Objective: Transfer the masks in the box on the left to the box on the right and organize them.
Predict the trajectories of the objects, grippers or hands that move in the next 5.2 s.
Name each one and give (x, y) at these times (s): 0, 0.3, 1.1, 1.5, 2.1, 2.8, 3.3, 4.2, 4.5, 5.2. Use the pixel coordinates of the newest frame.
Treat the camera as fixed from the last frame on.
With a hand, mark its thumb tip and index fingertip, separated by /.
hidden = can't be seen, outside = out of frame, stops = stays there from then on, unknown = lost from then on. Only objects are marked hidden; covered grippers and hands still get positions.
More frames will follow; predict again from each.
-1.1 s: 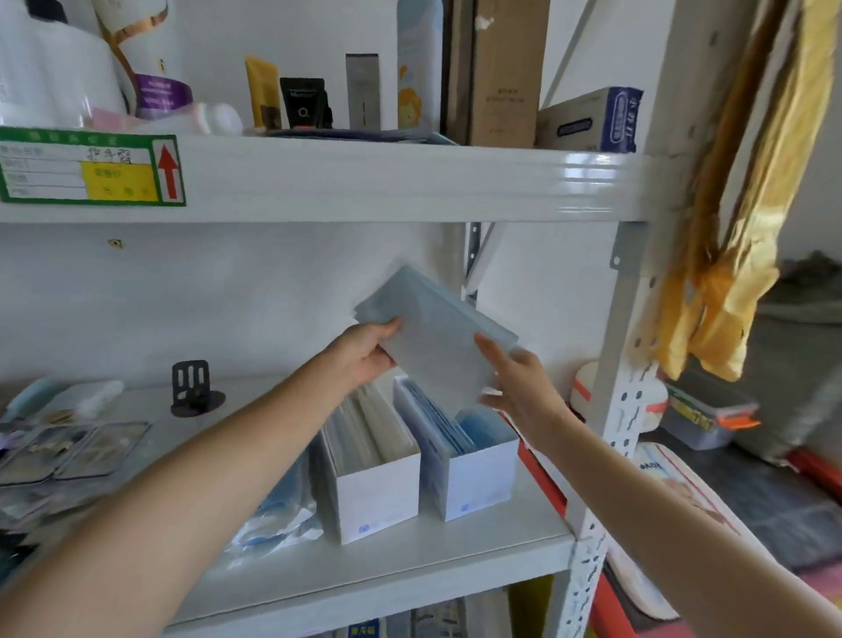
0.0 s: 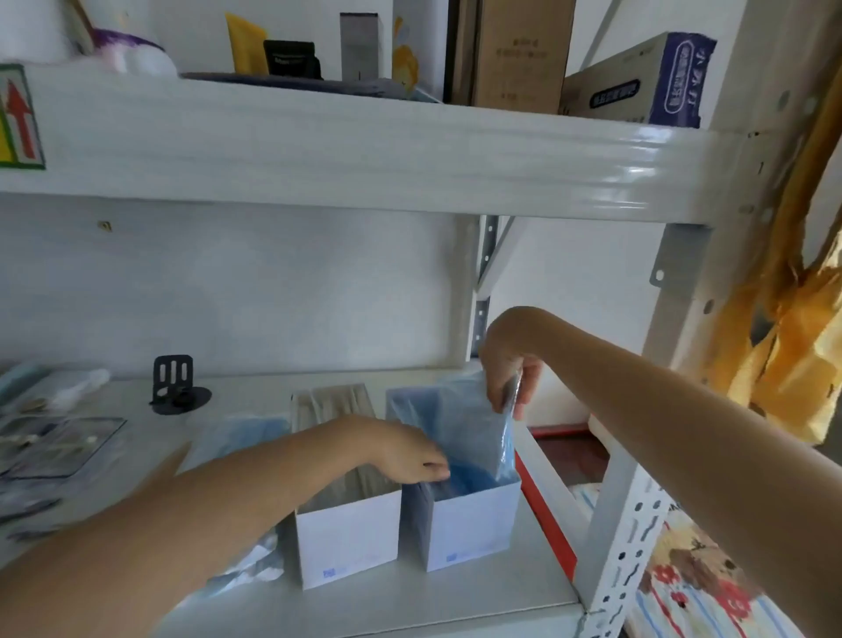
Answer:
wrapped blue face mask: (474, 424) (469, 409) (459, 431) (461, 461) hidden hidden hidden hidden hidden hidden
wrapped blue face mask: hidden hidden hidden hidden hidden hidden (295, 459) (317, 451) (369, 399) (482, 401)
left hand: (447, 470)/(425, 482) (454, 467)/(432, 475) (463, 483)/(439, 505) (429, 468)/(427, 479) (288, 451)/(283, 429) (272, 458)/(275, 477) (276, 465)/(307, 447) (279, 458)/(301, 433) (302, 434)/(308, 428) (436, 461)/(424, 486)
right hand: (501, 406)/(503, 409) (482, 373)/(482, 375) (479, 420)/(474, 416) (443, 423)/(448, 414) (377, 410)/(388, 414) (316, 471)/(351, 463) (293, 482)/(315, 452) (329, 440)/(339, 447) (369, 396)/(405, 368) (487, 373)/(505, 361)

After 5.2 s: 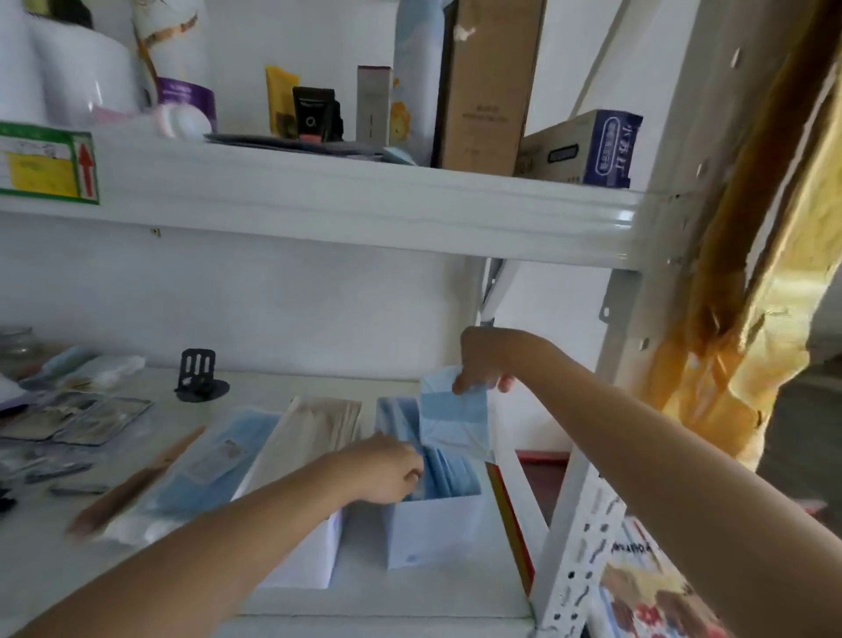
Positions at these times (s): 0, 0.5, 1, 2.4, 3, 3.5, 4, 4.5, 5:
wrapped blue face mask: (454, 414) (440, 442) (432, 463) hidden hidden hidden hidden hidden hidden
left hand: (411, 466)/(397, 488) (468, 496)/(444, 508) (420, 483)/(410, 496) (418, 474)/(401, 476) (410, 463)/(397, 448) (284, 432)/(279, 438) (266, 450)/(284, 455) (271, 453)/(309, 433) (260, 540)/(285, 447)
right hand: (464, 389)/(477, 379) (442, 403)/(440, 404) (410, 432)/(423, 430) (460, 449)/(453, 439) (435, 460)/(435, 440) (375, 419)/(412, 415) (350, 487)/(351, 473) (288, 477)/(290, 439) (445, 431)/(460, 433)

